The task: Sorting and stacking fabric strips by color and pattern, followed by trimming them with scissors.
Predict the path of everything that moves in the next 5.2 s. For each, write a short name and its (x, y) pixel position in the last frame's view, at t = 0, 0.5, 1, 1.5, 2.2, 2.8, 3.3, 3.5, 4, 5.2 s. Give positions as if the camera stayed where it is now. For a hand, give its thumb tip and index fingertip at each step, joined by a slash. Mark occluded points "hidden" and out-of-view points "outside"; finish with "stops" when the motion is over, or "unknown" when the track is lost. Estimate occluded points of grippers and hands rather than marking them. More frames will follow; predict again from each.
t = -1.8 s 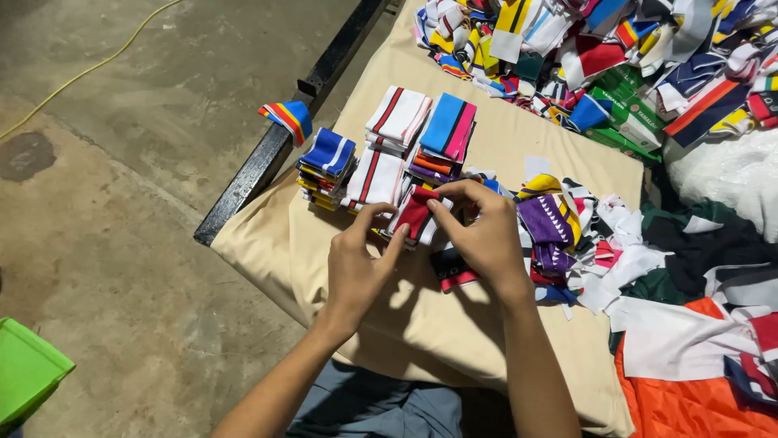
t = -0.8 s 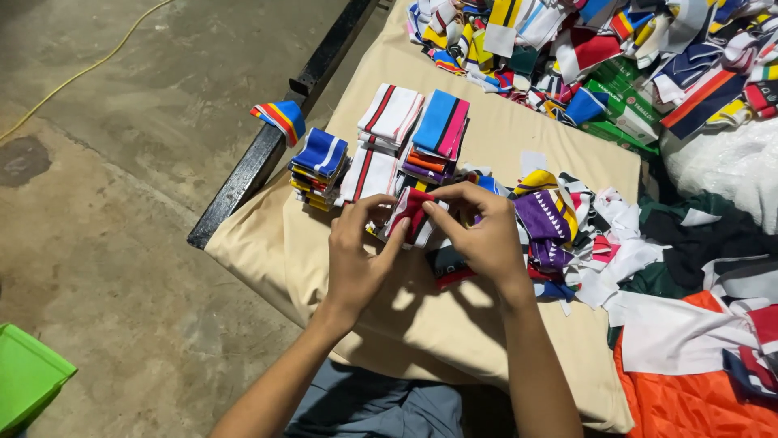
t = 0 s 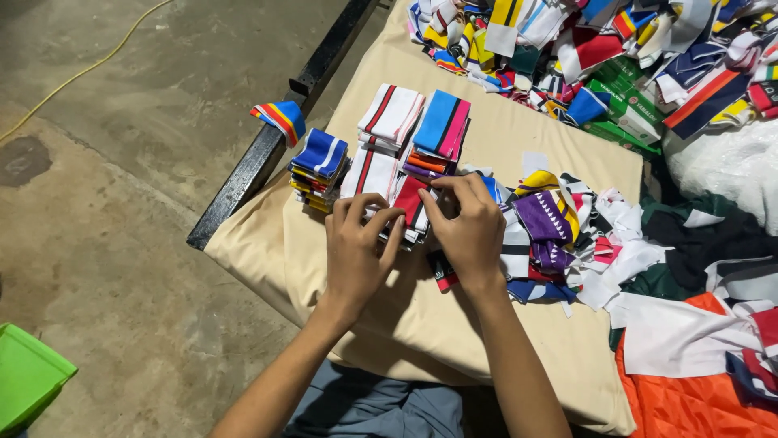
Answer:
purple fabric strip with red stripe: hidden hidden (484, 228) (484, 228) (484, 228) hidden hidden hidden (506, 215) (541, 205)
left hand: (403, 220)/(400, 216) (405, 223)/(397, 214) (386, 225)/(396, 198) (367, 214)/(379, 208) (356, 231)/(370, 195) (360, 232)/(369, 186) (524, 243)/(525, 203) (507, 207)/(519, 180) (488, 199)/(507, 186) (537, 212)/(534, 205)
right hand: (422, 191)/(434, 187) (434, 207)/(435, 192) (417, 238)/(438, 197) (421, 241)/(421, 225) (357, 214)/(376, 205) (390, 222)/(397, 207) (534, 224)/(545, 213) (539, 213)/(546, 206) (492, 236)/(501, 218) (583, 200)/(561, 203)

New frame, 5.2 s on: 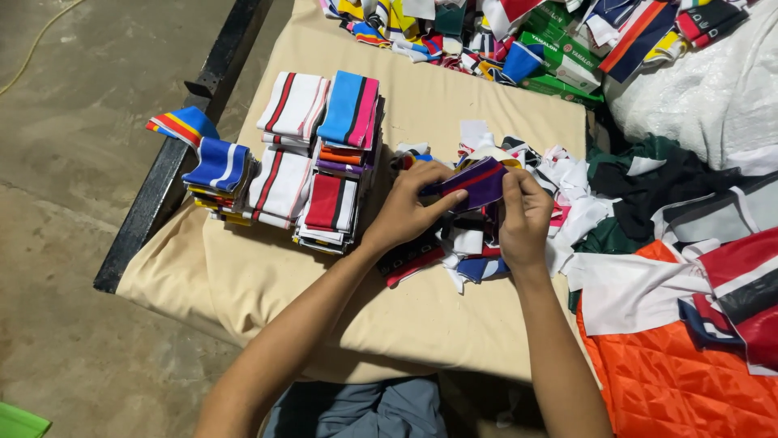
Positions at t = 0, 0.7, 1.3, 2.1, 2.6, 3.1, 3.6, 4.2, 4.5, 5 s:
purple fabric strip with red stripe: (472, 185) (481, 183) (474, 189) (360, 215) (324, 214) (323, 208) stops
left hand: (465, 195)/(462, 187) (462, 202)/(457, 191) (471, 202)/(470, 190) (344, 255)/(345, 242) (311, 255)/(310, 239) (304, 249)/(307, 231) (304, 248)/(306, 228) (313, 253)/(311, 231) (308, 249)/(305, 220) (315, 253)/(319, 227)
right hand: (512, 173)/(491, 179) (497, 169)/(499, 161) (493, 175)/(498, 167) (363, 198)/(367, 187) (320, 193)/(322, 187) (317, 188)/(326, 188) (311, 205)/(316, 185) (323, 236)/(324, 212) (341, 239)/(352, 230) (366, 232)/(369, 249)

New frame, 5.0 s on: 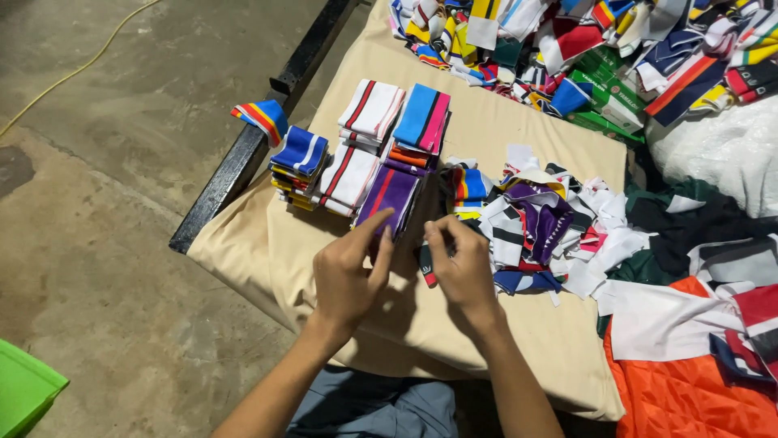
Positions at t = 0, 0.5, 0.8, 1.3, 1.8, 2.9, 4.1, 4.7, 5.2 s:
blue fabric strip with yellow and red stripes: (468, 184) (468, 184) (480, 179) (481, 179) (498, 182) (516, 193) (514, 191) (511, 198) (526, 198)
left hand: (388, 232)/(395, 210) (479, 211)/(486, 177) (467, 206)/(478, 180) (472, 198)/(480, 182) (495, 196)/(496, 171) (520, 194)/(519, 182) (530, 204)/(521, 205) (513, 207)/(524, 213) (534, 197)/(550, 207)
right hand: (428, 223)/(426, 240) (542, 182)/(551, 179) (487, 193)/(492, 185) (485, 195)/(491, 182) (513, 179)/(513, 177) (551, 173)/(543, 167) (533, 174)/(527, 170) (531, 174)/(527, 167) (560, 164)/(558, 157)

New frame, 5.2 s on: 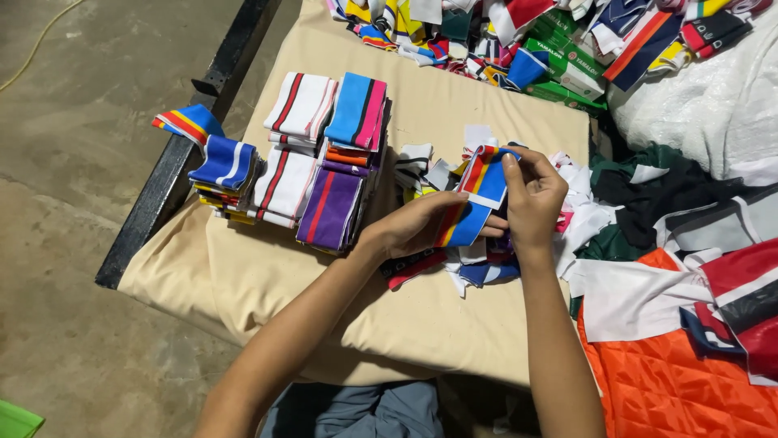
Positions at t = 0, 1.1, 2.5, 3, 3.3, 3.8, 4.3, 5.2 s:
blue fabric strip with yellow and red stripes: (477, 195) (446, 190) (465, 176) (464, 182) (459, 182) (458, 179) (446, 187) (442, 187)
left hand: (481, 196)/(502, 202) (426, 175)/(461, 153) (449, 189)/(460, 150) (463, 193)/(474, 186) (462, 192)/(466, 178) (466, 180)/(473, 173) (438, 163)/(447, 160) (443, 164)/(440, 142)
right hand: (508, 154)/(506, 147) (454, 210)/(454, 205) (481, 177)/(486, 166) (481, 175)/(480, 165) (480, 172)/(473, 161) (467, 177)/(479, 168) (442, 225)/(455, 221) (455, 205)/(461, 203)

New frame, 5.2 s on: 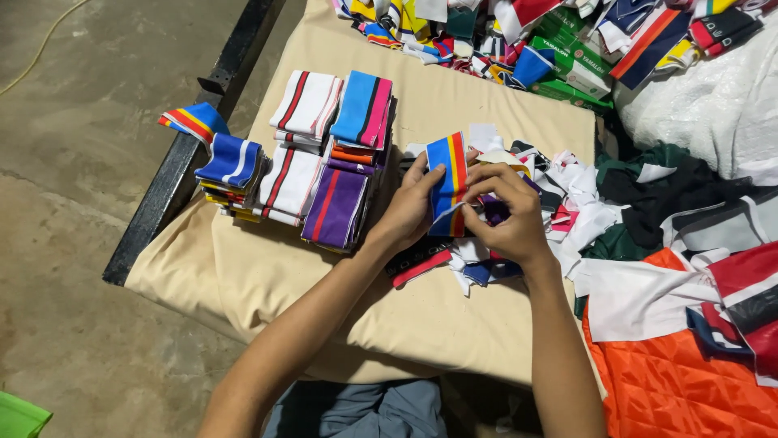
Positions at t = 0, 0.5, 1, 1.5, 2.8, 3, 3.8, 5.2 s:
blue fabric strip with yellow and red stripes: (446, 185) (457, 214) (450, 207) (457, 205) (462, 203) (467, 197) (450, 186) (361, 204)
left hand: (446, 161)/(444, 139) (446, 153)/(428, 157) (447, 160)/(458, 145) (453, 159)/(476, 148) (462, 181)/(472, 141) (469, 190)/(475, 156) (440, 165)/(460, 153) (334, 228)/(321, 224)
right hand: (459, 203)/(465, 201) (497, 276)/(488, 259) (468, 203)/(469, 193) (472, 175)/(477, 167) (477, 174)/(480, 164) (487, 168)/(492, 163) (449, 203)/(452, 197) (357, 189)/(355, 176)

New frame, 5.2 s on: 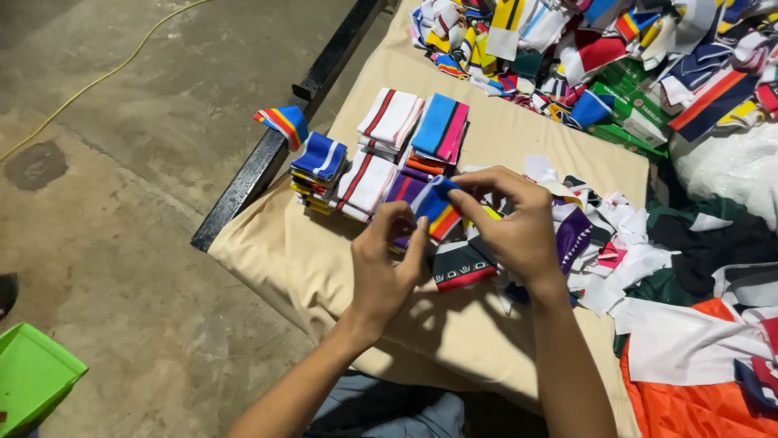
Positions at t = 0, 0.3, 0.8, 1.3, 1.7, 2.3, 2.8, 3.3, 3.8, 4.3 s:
blue fabric strip with yellow and red stripes: (439, 208) (385, 202) (324, 152) (311, 150) (313, 150) (311, 156) (318, 151) stops
left hand: (425, 221)/(415, 216) (373, 219)/(373, 213) (309, 169)/(307, 166) (294, 162)/(293, 160) (286, 156)/(291, 154) (295, 168)/(295, 142) (291, 182)/(288, 160) (518, 240)/(511, 205) (513, 197)/(510, 197) (535, 243)/(544, 210)
right hand: (448, 192)/(450, 180) (386, 186)/(384, 177) (327, 138)/(323, 128) (310, 135)/(307, 129) (311, 132)/(308, 126) (315, 145)/(308, 135) (342, 161)/(332, 145) (537, 206)/(538, 202) (557, 206)/(553, 199) (565, 210)/(576, 196)

